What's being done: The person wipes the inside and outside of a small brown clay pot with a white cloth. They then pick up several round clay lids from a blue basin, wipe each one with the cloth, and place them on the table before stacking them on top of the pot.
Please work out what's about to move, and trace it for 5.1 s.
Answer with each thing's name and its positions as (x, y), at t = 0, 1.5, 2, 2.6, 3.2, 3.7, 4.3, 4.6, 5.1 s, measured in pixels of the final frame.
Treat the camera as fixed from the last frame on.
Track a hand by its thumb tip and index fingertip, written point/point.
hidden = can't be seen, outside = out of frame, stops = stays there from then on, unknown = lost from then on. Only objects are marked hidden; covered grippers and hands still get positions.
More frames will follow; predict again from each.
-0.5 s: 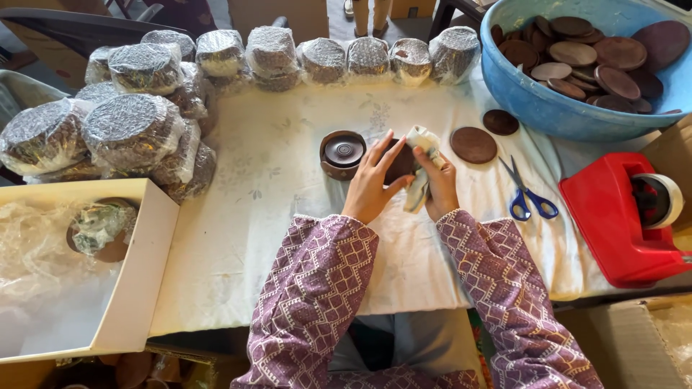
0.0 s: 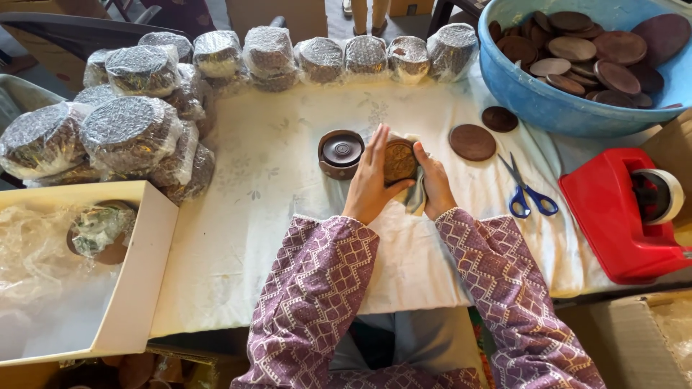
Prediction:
white cloth: (415, 178) (490, 138) (508, 153) stops
brown patterned clay disc: (398, 161) (370, 155) (381, 154) (399, 143) (394, 151) (400, 148) (373, 157) (349, 147) (344, 149)
small dark ringed clay lid: (342, 149) (342, 149) (342, 149) (342, 149) (346, 145) (327, 135) (283, 132) (310, 132) (318, 138)
left hand: (412, 182)/(390, 126) (362, 141)/(354, 123) (381, 147)/(369, 118) (364, 149)/(312, 117) (357, 151)/(322, 117) (312, 135)/(297, 127) (280, 142)/(276, 136) (292, 139)/(285, 136) (299, 141)/(291, 139)
right hand: (420, 144)/(400, 149) (496, 123)/(505, 117) (396, 159)/(397, 141) (412, 148)/(416, 137) (410, 157)/(416, 143) (415, 155)/(420, 140) (392, 156)/(392, 142) (373, 142)/(372, 136) (361, 152)/(365, 139)

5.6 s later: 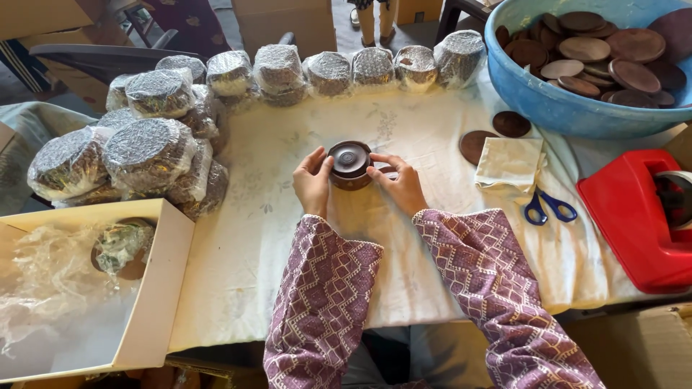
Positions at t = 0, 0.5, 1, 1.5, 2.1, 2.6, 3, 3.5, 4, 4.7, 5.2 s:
small brown clay pot: (350, 170) (360, 166) (380, 161) (384, 166) (379, 167) (380, 166) (386, 166) stops
small dark ringed clay lid: (348, 158) (357, 153) (381, 149) (385, 157) (381, 157) (390, 156) (500, 97) (595, 71) stops
left hand: (330, 157)/(320, 146) (325, 154)/(330, 151) (355, 155)/(350, 142) (366, 163)/(359, 151) (389, 185)/(362, 143) (390, 182)/(362, 142) (394, 178)/(364, 144) (394, 188)/(358, 143) (391, 197)/(357, 141) stops
right hand: (369, 170)/(371, 156) (356, 187)/(375, 146) (373, 179)/(401, 134) (396, 185)/(403, 131) (394, 166)/(392, 141) (393, 162)/(405, 139) (514, 95)/(528, 101) (416, 140)/(415, 135) (411, 145)/(415, 148) (409, 153)/(408, 144) (410, 152)/(407, 144)

